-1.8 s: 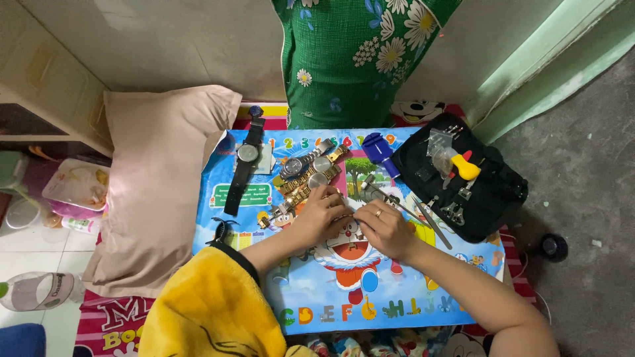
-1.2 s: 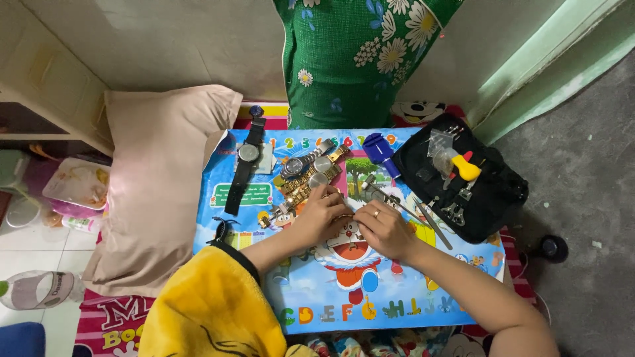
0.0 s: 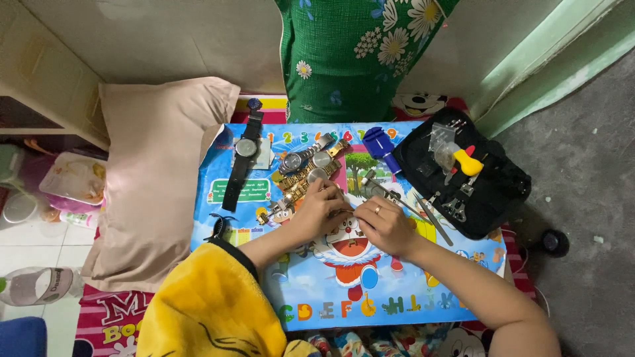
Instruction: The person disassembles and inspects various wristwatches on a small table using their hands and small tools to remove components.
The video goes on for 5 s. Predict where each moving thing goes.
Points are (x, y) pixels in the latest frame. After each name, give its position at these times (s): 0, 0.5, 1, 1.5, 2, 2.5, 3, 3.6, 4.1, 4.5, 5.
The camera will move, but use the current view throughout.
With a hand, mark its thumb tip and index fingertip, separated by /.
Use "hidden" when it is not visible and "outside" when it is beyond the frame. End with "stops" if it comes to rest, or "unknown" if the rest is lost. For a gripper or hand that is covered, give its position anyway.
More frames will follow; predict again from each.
left hand: (349, 215)/(348, 209) (349, 215)/(347, 211) (348, 215)/(346, 210) (349, 216)/(347, 212) (349, 216)/(347, 212) (347, 217)/(344, 211) (347, 217)/(344, 211) (345, 223)/(340, 213) (335, 231)/(334, 222) (335, 231)/(335, 221) (332, 232)/(330, 222)
right hand: (357, 213)/(353, 215) (358, 212)/(353, 213) (357, 212)/(353, 215) (356, 213)/(352, 215) (355, 211)/(349, 213) (353, 209)/(347, 213) (354, 208)/(346, 214) (352, 212)/(346, 215) (352, 225)/(346, 219) (355, 219)/(352, 215) (350, 234)/(339, 223)

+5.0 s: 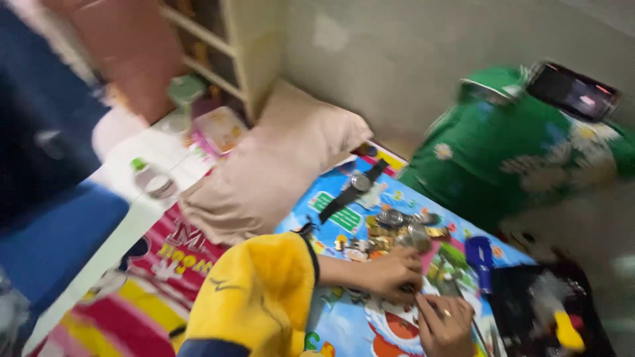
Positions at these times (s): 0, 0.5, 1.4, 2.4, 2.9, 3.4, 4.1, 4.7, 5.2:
thin metal pin tool: (497, 323) (497, 323) (497, 323) (474, 326) (464, 328) (447, 318) (493, 314) (480, 333) (480, 333)
left hand: (410, 299)/(413, 289) (421, 292)/(425, 285) (425, 290)/(427, 284) (429, 289)/(431, 282) (428, 290)/(431, 283) (430, 290)/(431, 282) (434, 289)/(433, 281) (435, 285)/(434, 279) (434, 267)/(442, 264)
right hand: (421, 313)/(418, 296) (432, 308)/(429, 291) (438, 296)/(437, 291) (488, 330)/(494, 321) outside/(471, 351) (468, 351)/(462, 340) (500, 328)/(504, 329) (436, 288)/(439, 273) (418, 307)/(425, 299)

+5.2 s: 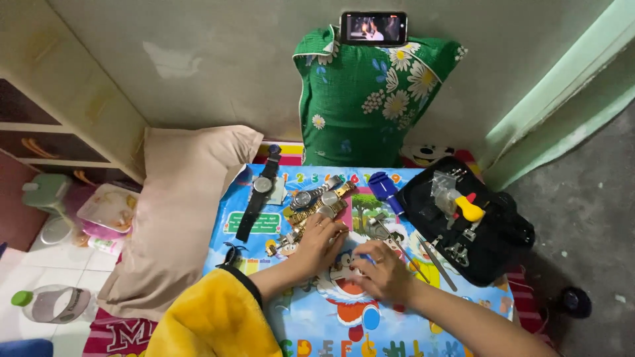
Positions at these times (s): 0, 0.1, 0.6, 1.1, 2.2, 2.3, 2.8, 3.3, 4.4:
right hand: (349, 277)/(351, 265) (346, 301)/(339, 273) (351, 275)/(352, 262) (354, 270)/(354, 268) (352, 276)/(354, 275) (352, 275)/(355, 276) (352, 273)/(355, 272) (352, 273)/(356, 273) (357, 273)/(354, 270)

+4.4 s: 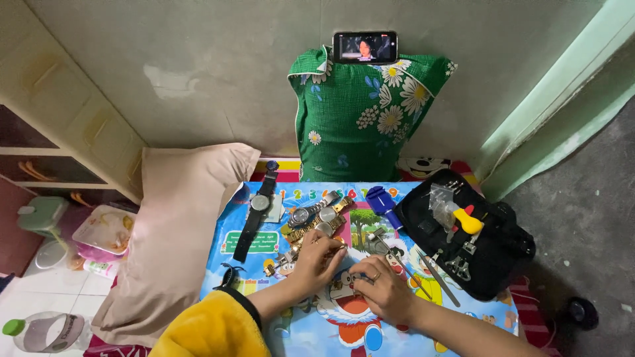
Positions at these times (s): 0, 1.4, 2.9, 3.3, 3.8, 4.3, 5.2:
left hand: (344, 253)/(343, 249) (342, 251)/(341, 246) outside (250, 316)/(233, 321) (242, 307)/(233, 312) (242, 311)/(238, 318) outside
right hand: (359, 291)/(356, 289) (357, 291)/(351, 285) (353, 283)/(346, 279) stops

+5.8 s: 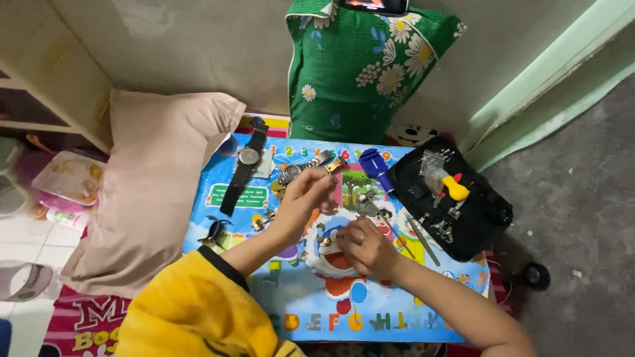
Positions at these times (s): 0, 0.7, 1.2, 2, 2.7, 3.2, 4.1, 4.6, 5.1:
small watch movement with dial: (326, 241) (326, 241) (333, 240) (344, 238) (340, 238) (342, 238) (338, 232) stops
left hand: (327, 178)/(333, 182) (321, 203)/(322, 197) (320, 198)/(322, 194) (336, 238)/(339, 232) (338, 236)/(340, 232) (339, 236)/(340, 232) (344, 239)/(346, 235) (341, 243)/(343, 239) (343, 244)/(343, 243)
right hand: (341, 246)/(338, 242) (352, 233)/(361, 240) (334, 266)/(325, 247) (348, 247)/(349, 242) (341, 259)/(339, 256) (344, 259)/(342, 256) (352, 242)/(346, 241) (351, 239)/(346, 236) (350, 238)/(346, 233)

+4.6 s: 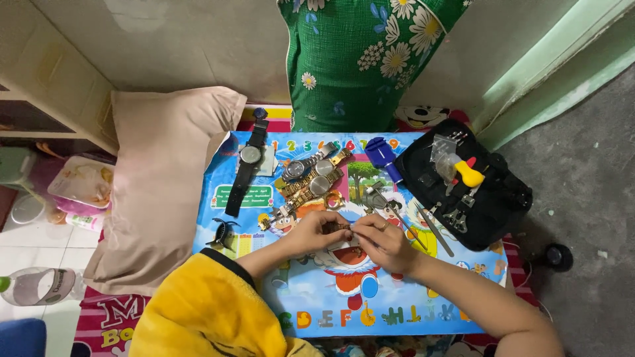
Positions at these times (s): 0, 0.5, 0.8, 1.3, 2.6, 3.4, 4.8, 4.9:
right hand: (357, 232)/(351, 231) (356, 232)/(351, 228) (355, 233)/(352, 230) (355, 232)/(353, 228) (354, 232)/(351, 227) (352, 233)/(349, 229) (387, 210)/(390, 210) (389, 207)/(390, 208)

